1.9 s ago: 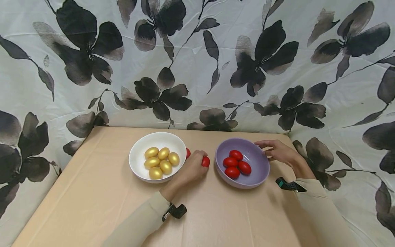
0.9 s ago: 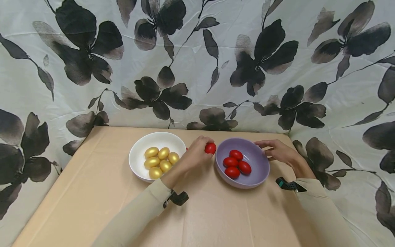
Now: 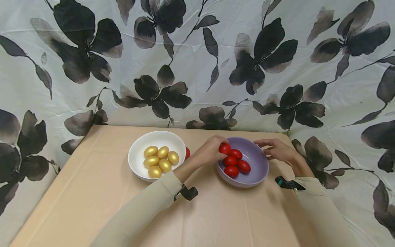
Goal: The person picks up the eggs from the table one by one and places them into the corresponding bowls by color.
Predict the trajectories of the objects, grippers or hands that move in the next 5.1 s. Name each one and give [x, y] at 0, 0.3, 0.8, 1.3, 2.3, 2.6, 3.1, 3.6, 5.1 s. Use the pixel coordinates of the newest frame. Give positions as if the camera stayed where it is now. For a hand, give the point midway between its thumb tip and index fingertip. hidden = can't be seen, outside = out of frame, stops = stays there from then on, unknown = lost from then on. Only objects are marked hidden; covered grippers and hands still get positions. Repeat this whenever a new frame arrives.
red egg: [225, 148] [228, 150] [233, 154] [236, 155] [237, 157] [239, 160] [238, 164] [239, 161] [239, 161]
left hand: [227, 149] [231, 152] [234, 156] [237, 157] [237, 159] [240, 162] [238, 165] [230, 154] [204, 148]

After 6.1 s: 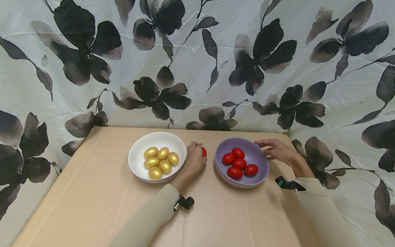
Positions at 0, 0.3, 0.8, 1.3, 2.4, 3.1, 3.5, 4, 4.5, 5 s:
red egg: [203, 152] [203, 152] [207, 149] [209, 145] [224, 143] [231, 153] [233, 157] [232, 162] [233, 164] [235, 167]
left hand: [202, 151] [204, 152] [207, 149] [209, 145] [225, 143] [232, 154] [233, 159] [234, 164] [234, 166] [235, 169]

